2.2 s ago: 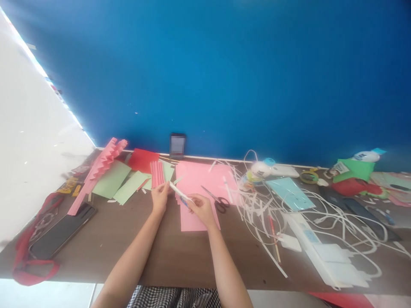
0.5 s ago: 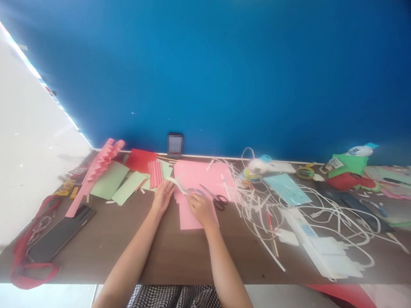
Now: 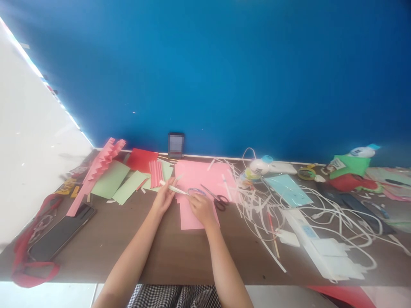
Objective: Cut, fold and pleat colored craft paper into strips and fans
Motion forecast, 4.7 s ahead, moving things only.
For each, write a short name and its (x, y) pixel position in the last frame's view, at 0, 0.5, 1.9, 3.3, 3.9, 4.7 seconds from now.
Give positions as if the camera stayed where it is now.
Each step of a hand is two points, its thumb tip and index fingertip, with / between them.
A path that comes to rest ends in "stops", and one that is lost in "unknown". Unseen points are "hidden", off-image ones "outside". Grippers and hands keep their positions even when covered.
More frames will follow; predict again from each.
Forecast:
left hand: (168, 182)/(172, 179) (167, 180)/(173, 176) (180, 189)/(182, 184) (182, 195)/(187, 193) stops
right hand: (192, 197)/(185, 197) (191, 198)/(185, 197) (194, 198)/(185, 193) (195, 195)/(190, 192) (195, 195)/(192, 190) (199, 193)/(195, 189)

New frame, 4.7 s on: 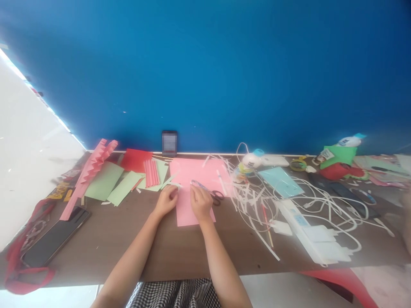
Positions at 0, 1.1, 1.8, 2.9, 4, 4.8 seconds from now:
roll of double-sided tape: (198, 188) (188, 191) stops
light green paper strip: (173, 184) (171, 187) (163, 182) (161, 182) (170, 187) (163, 184)
left hand: (176, 194)/(180, 191) (170, 182)/(174, 180) (165, 180)/(166, 178) (159, 179)/(161, 176) (170, 184)/(171, 180) (176, 189)/(174, 181)
right hand: (193, 190)/(190, 186) (182, 195)/(177, 193) (183, 196)/(176, 191) (184, 198)/(175, 192) (188, 192)/(184, 188) (184, 193)/(181, 190)

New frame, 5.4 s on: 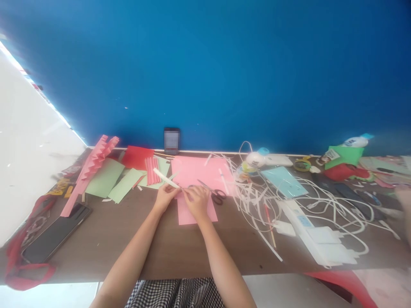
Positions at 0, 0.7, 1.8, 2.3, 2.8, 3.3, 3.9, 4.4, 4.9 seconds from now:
roll of double-sided tape: (195, 191) (192, 191) (193, 191) (194, 190) (205, 190) (203, 189) (202, 188) (199, 188) (198, 192)
light green paper strip: (166, 179) (165, 184) (164, 183) (165, 184) (166, 185) (178, 192) (185, 202) stops
light green paper strip: hidden (170, 179) (170, 179) (170, 179) (170, 179) (170, 179) (170, 179) (167, 180) (178, 187)
left hand: (180, 189)/(178, 184) (180, 189)/(175, 186) (181, 189)/(174, 186) (182, 190)/(176, 185) (180, 191)/(177, 185) (186, 195)/(187, 198) (169, 185)/(166, 184) (165, 181)/(167, 179) (173, 186)/(172, 178)
right hand: (185, 190)/(184, 192) (185, 192)/(183, 195) (186, 189)/(186, 186) (186, 192)/(184, 193) (199, 187)/(195, 187) (200, 186)/(199, 178) (198, 186)/(196, 179) (195, 187)/(194, 179) (195, 189)/(194, 178)

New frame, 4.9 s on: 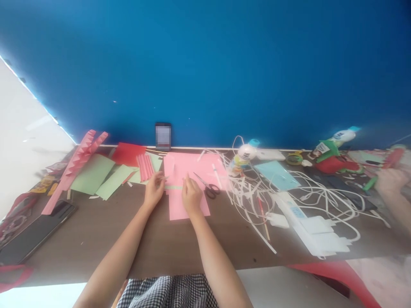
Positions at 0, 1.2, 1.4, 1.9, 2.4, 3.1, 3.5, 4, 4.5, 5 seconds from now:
roll of double-sided tape: (189, 185) (178, 187) (179, 186) (180, 187) (179, 187) (178, 190) (187, 185) (190, 185) (187, 184) (183, 185)
light green paper strip: (166, 178) (175, 180) (175, 180) (175, 179) (174, 179) (163, 173) (162, 173) (164, 175) (163, 175) (161, 175)
left hand: (164, 180)/(163, 172) (170, 181)/(174, 179) (171, 182)/(175, 179) (172, 184)/(177, 181) (170, 184)/(175, 179) (156, 174)/(160, 172) (154, 173)/(158, 172) (155, 172)/(158, 172) (154, 172)/(160, 171) (160, 173)/(165, 172)
right hand: (186, 182)/(185, 171) (175, 186)/(173, 186) (176, 185)/(175, 185) (176, 185)/(175, 187) (176, 186)/(172, 183) (181, 185)/(176, 183) (188, 185)/(177, 181) (191, 185)/(179, 179) (186, 185)/(177, 178) (183, 186)/(173, 182)

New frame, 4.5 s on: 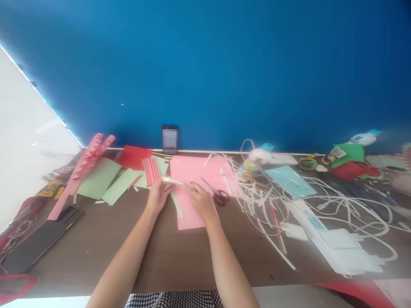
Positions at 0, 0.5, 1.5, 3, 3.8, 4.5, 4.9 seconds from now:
light green paper strip: (171, 181) (169, 181) (165, 183) (158, 196) (159, 198) (163, 194) (154, 202)
left hand: (161, 176)/(167, 175) (167, 178)/(172, 177) (171, 179)/(175, 177) (180, 191)/(184, 189) (179, 190)/(181, 193) (157, 177)/(159, 173) (151, 176)/(154, 174)
right hand: (194, 190)/(184, 184) (191, 192)/(180, 187) (192, 192)/(181, 187) (189, 190)/(185, 188) (187, 191)/(183, 190) (197, 185)/(193, 181) (190, 185)/(194, 199)

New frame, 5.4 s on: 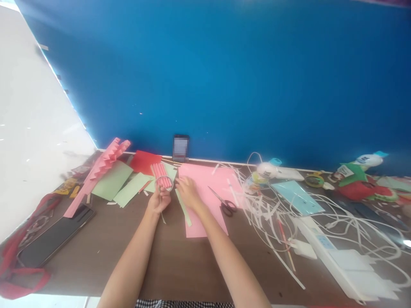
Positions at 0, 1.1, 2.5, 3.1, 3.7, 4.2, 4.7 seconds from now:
light green paper strip: (161, 210) (190, 203) (206, 195) (192, 197) (192, 198) (192, 197) (199, 192)
left hand: (159, 181)/(164, 188) (190, 195)/(192, 198) (190, 204)/(193, 206) (191, 199)/(193, 201) (191, 200)/(193, 201) (191, 200)/(193, 201) (186, 196)/(185, 197)
right hand: (179, 185)/(177, 179) (203, 192)/(204, 188) (221, 189)/(225, 186) (196, 200)/(193, 198) (197, 199)/(193, 199) (197, 200)/(191, 199) (227, 189)/(226, 188)

